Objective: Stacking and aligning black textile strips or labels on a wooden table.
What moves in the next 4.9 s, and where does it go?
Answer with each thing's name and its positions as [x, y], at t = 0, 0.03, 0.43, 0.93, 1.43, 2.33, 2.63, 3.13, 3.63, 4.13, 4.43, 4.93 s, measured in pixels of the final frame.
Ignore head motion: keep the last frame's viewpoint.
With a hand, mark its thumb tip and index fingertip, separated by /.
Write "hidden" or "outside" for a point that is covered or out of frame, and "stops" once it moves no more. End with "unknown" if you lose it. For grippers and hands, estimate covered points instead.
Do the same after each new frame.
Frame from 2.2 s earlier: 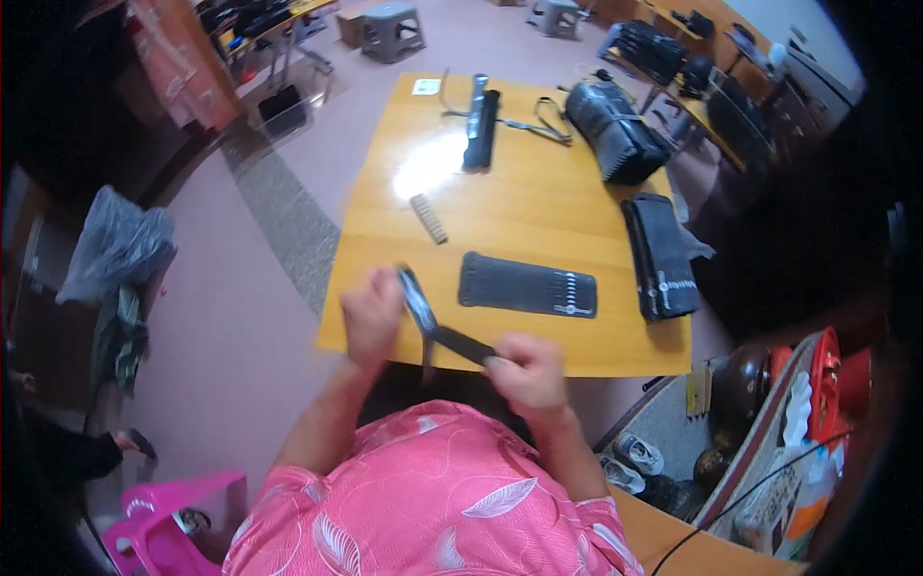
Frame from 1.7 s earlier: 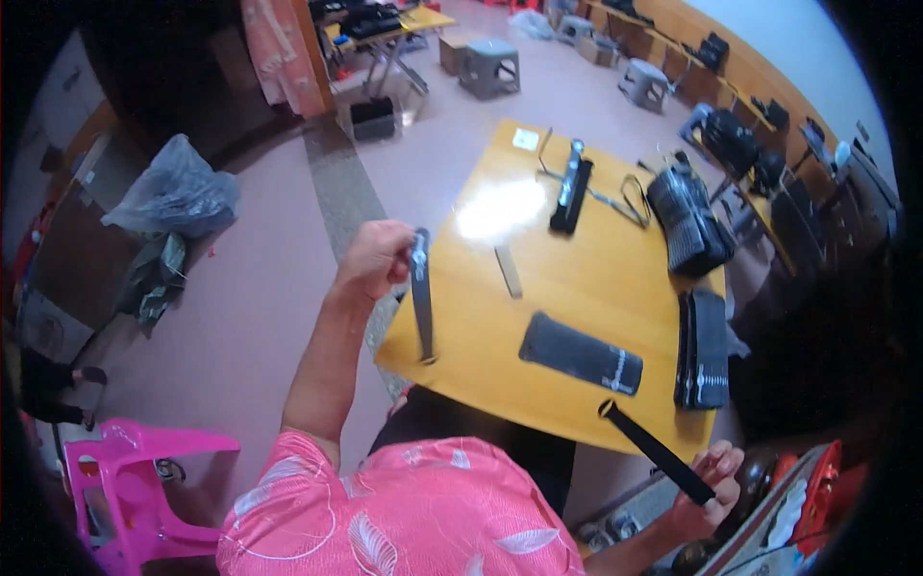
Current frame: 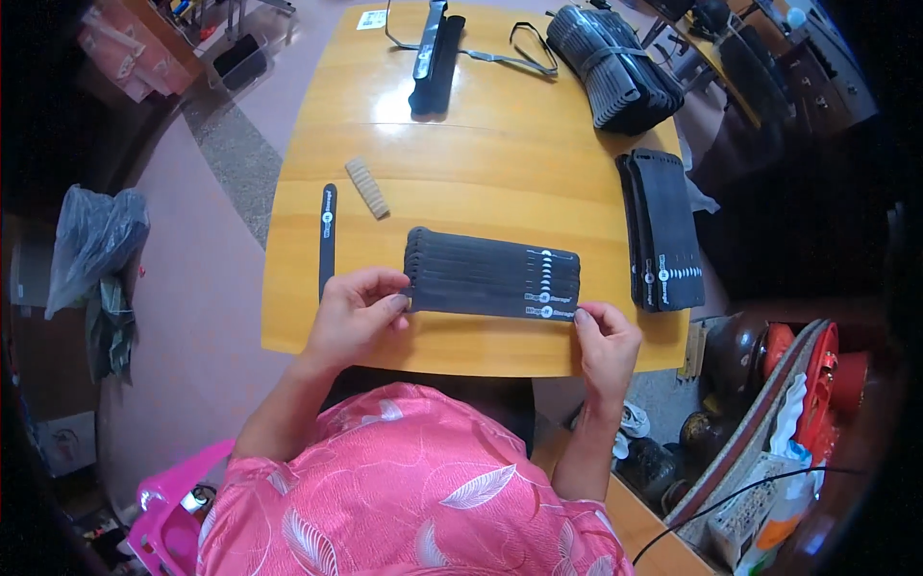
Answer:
black strap with white logo: [493, 305] [493, 303] [489, 301] [489, 300] [489, 298] [474, 297] hidden hidden hidden hidden hidden hidden
black strap with white logo: [327, 245] [327, 245] [327, 245] [327, 245] [327, 245] [327, 245] [327, 245] [328, 234] [465, 341] [491, 335] [490, 321] [488, 314]
left hand: [404, 301]/[408, 289] [405, 298]/[408, 285] [405, 291]/[404, 280] [407, 294]/[403, 283] [402, 293]/[399, 279] [412, 295]/[416, 282] [377, 281]/[369, 264] [323, 254]/[312, 253] [411, 347]/[412, 328] [407, 338]/[410, 323] [406, 319]/[411, 313] [400, 314]/[408, 308]
right hand: [580, 314]/[579, 310] [581, 312]/[579, 308] [578, 306]/[578, 303] [579, 306]/[578, 302] [576, 300]/[576, 302] [538, 292]/[548, 295] [463, 284]/[485, 293] [459, 322]/[466, 315] [531, 313]/[523, 310] [593, 324]/[577, 311] [590, 331]/[585, 318] [589, 326]/[587, 314]

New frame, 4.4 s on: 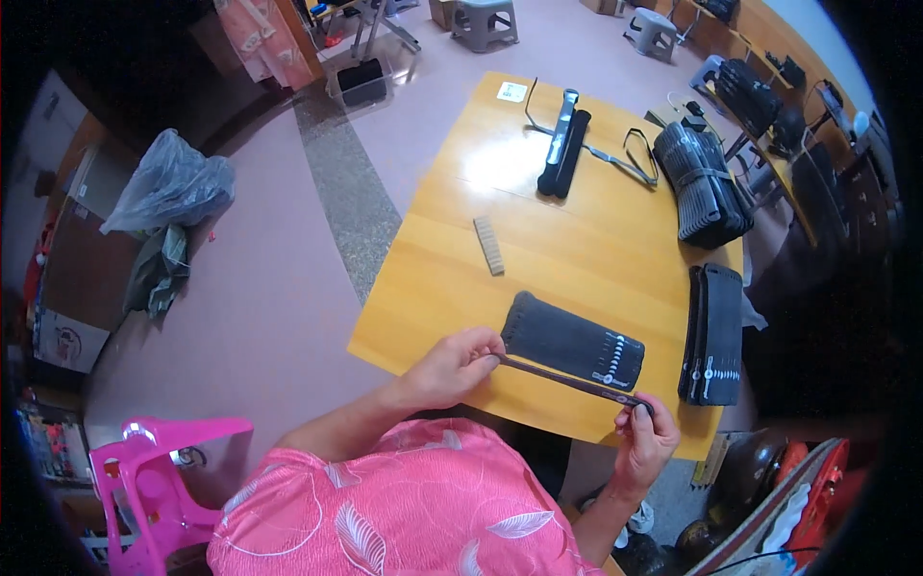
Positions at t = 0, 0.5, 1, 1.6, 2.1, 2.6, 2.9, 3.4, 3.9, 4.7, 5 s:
left hand: [495, 364]/[501, 360] [492, 358]/[498, 356] [496, 346]/[499, 341] [489, 347]/[490, 343] [491, 348]/[490, 341] [497, 346]/[492, 336] [506, 313]/[495, 285] [565, 370]/[578, 320] [549, 348]/[559, 306] [483, 349]/[488, 322] [487, 332]/[490, 308]
right hand: [642, 408]/[639, 397] [640, 406]/[641, 395] [636, 394]/[635, 388] [627, 394]/[627, 391] [628, 391]/[630, 390] [629, 394]/[639, 384] [640, 378]/[657, 360] [582, 362]/[600, 324] [587, 357]/[607, 325] [631, 347]/[639, 334] [623, 355]/[638, 351]

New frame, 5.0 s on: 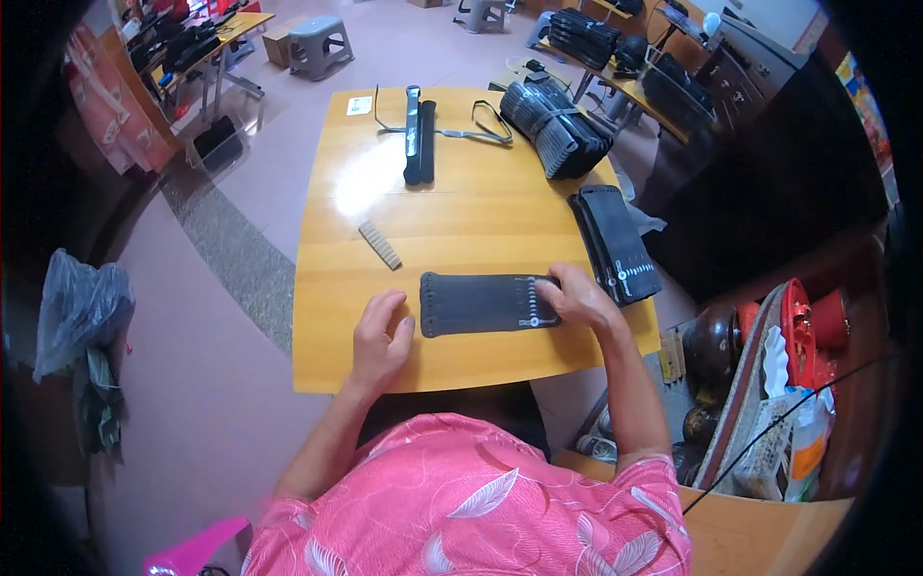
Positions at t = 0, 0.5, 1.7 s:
sheet of overlapping black straps: [492, 304] [540, 172] [623, 229]
left hand: [408, 322]/[402, 300] [403, 313]/[400, 299] [434, 337]/[408, 267]
right hand: [538, 294]/[551, 286] [684, 218]/[686, 212] [627, 258]/[654, 217]

